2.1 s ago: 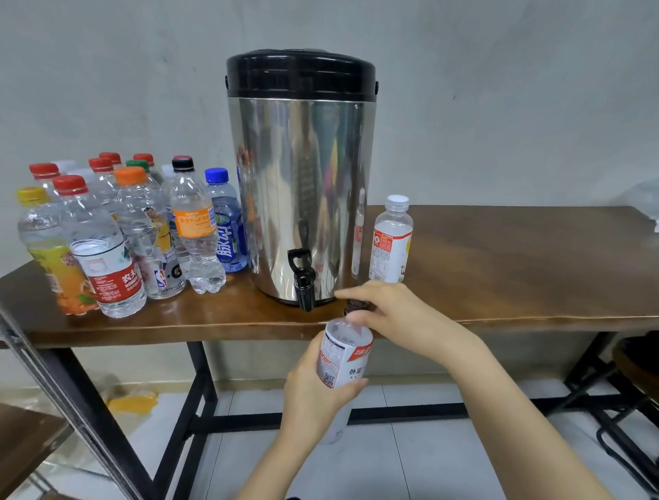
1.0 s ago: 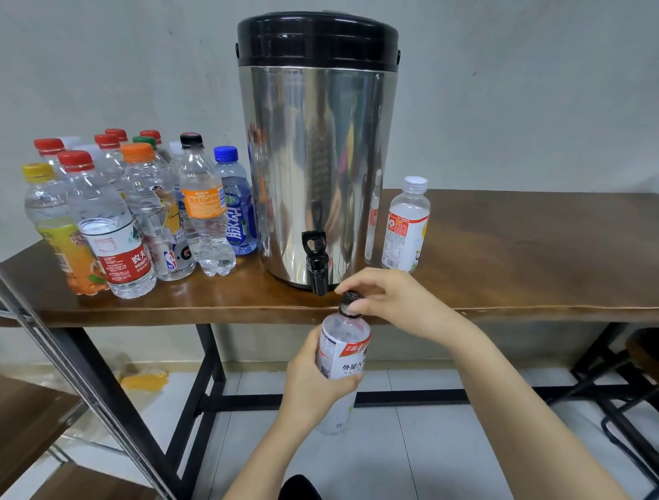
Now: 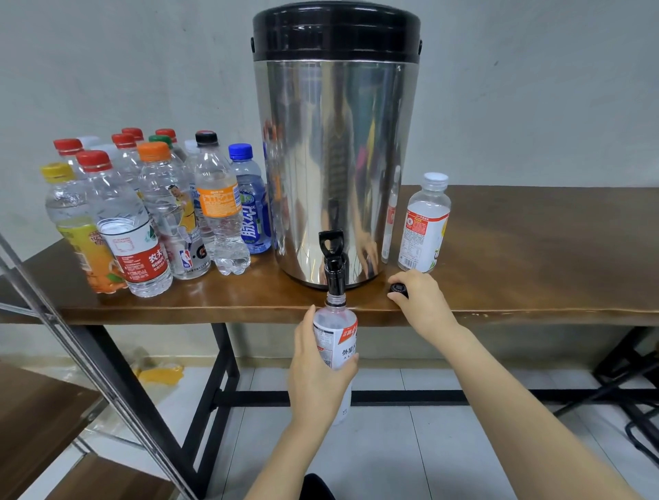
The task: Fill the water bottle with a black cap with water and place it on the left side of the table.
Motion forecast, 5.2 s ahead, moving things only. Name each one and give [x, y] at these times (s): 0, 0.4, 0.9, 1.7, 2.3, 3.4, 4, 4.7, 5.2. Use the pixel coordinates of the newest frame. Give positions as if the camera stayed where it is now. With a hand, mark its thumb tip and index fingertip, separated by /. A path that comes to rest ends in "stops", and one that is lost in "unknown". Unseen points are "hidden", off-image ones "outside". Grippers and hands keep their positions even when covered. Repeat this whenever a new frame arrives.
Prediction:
black dispenser tap lever: [332, 242] [332, 242] [332, 242] [336, 257] [345, 271] [347, 265] [349, 262] stops
left hand: [359, 357]/[318, 307] [363, 355]/[329, 305] [362, 354]/[334, 304] [364, 355]/[335, 305] [364, 355]/[329, 307] [369, 355]/[334, 303] stops
right hand: [391, 291]/[389, 278] [393, 289]/[389, 276] [376, 255]/[375, 236] [336, 252]/[334, 255] [335, 279]/[344, 277] [346, 275]/[350, 271] [355, 271]/[353, 269] [354, 270]/[360, 272] [356, 270]/[359, 272]

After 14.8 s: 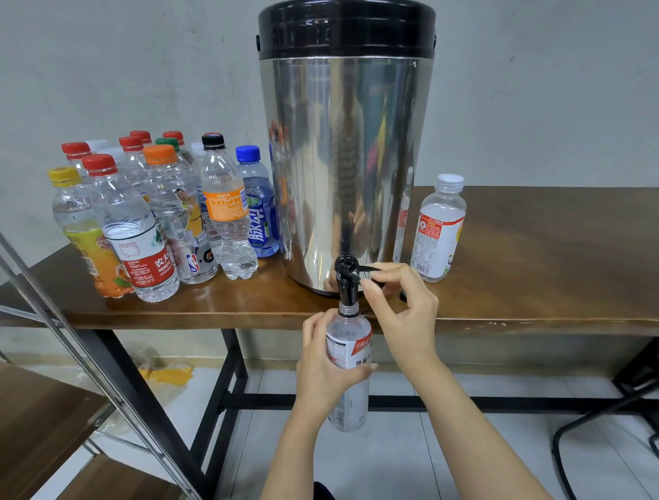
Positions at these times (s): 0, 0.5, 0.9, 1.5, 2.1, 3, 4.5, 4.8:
black dispenser tap lever: [366, 268] [365, 268] [365, 268] [365, 269] [365, 269] [366, 269] [348, 246] [346, 250]
right hand: [368, 278]/[370, 277] [368, 278]/[371, 276] [368, 279]/[369, 278] [368, 279]/[371, 277] [369, 279]/[370, 278] [369, 279]/[370, 278] [324, 246]/[334, 246] [391, 258]/[385, 258]

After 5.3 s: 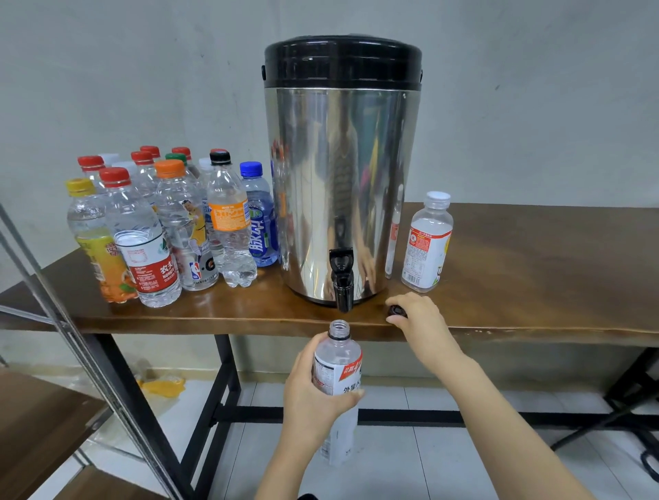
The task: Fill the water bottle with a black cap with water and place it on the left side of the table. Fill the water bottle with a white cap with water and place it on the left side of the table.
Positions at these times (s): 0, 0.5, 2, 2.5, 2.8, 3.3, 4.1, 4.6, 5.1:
tall bottle with white label: [338, 391] [347, 397] [262, 374] [193, 250] [197, 246] stops
black bottle cap: [397, 311] [359, 326] [262, 303] [173, 178] [182, 183] stops
short bottle with red and white label: [427, 245] [427, 245] [427, 245] [427, 245] [427, 245] [427, 245] [427, 245] [420, 292] [370, 378]
white bottle cap: [438, 199] [438, 199] [438, 199] [438, 199] [438, 199] [438, 199] [437, 199] [431, 235] [380, 313]
left hand: [366, 395]/[335, 340] [376, 410]/[345, 337] [295, 375]/[251, 311] [217, 232]/[154, 197] [219, 232]/[157, 209] [235, 272]/[211, 248] [293, 293]/[285, 267] [290, 283]/[288, 265] [418, 309]/[427, 301]
right hand: [389, 313]/[385, 298] [360, 333]/[340, 317] [260, 304]/[250, 288] [250, 280]/[250, 258] [243, 285]/[240, 263] [299, 296]/[286, 279] [399, 251]/[446, 234] [387, 309]/[429, 282] [341, 411]/[370, 339]

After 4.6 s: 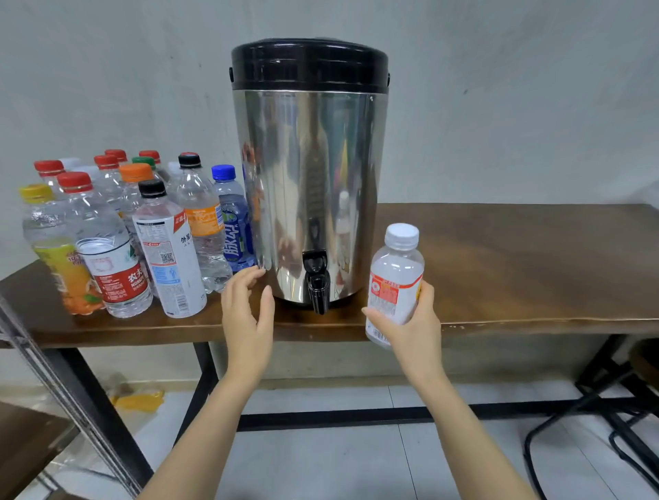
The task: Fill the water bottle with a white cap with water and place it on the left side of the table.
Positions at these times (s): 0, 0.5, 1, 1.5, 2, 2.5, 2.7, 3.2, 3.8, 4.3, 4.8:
short bottle with red and white label: [394, 291] [346, 380] [321, 394] [311, 406] [331, 400] [332, 380] [328, 375] [326, 365] stops
white bottle cap: [402, 235] [349, 312] [311, 326] [302, 329] [248, 301] stops
black dispenser tap lever: [315, 262] [315, 262] [315, 262] [315, 262] [315, 262] [315, 262] [317, 260] [316, 280] [303, 289] [303, 282] [301, 283]
left hand: [265, 287]/[263, 269] [389, 308]/[398, 299] [336, 315]/[340, 296] [306, 320]/[323, 309] [261, 298]/[249, 285] [315, 262]/[311, 233] [326, 274]/[327, 248] [318, 292]/[319, 290] [300, 292]/[309, 282] [296, 293]/[311, 286] [293, 293]/[309, 286]
right hand: [363, 310]/[404, 281] [318, 414]/[346, 339] [288, 421]/[330, 354] [284, 409]/[318, 371] [307, 406]/[341, 370] [312, 381]/[343, 361] [306, 375]/[339, 352] [303, 365]/[337, 341] [303, 360]/[335, 310] stops

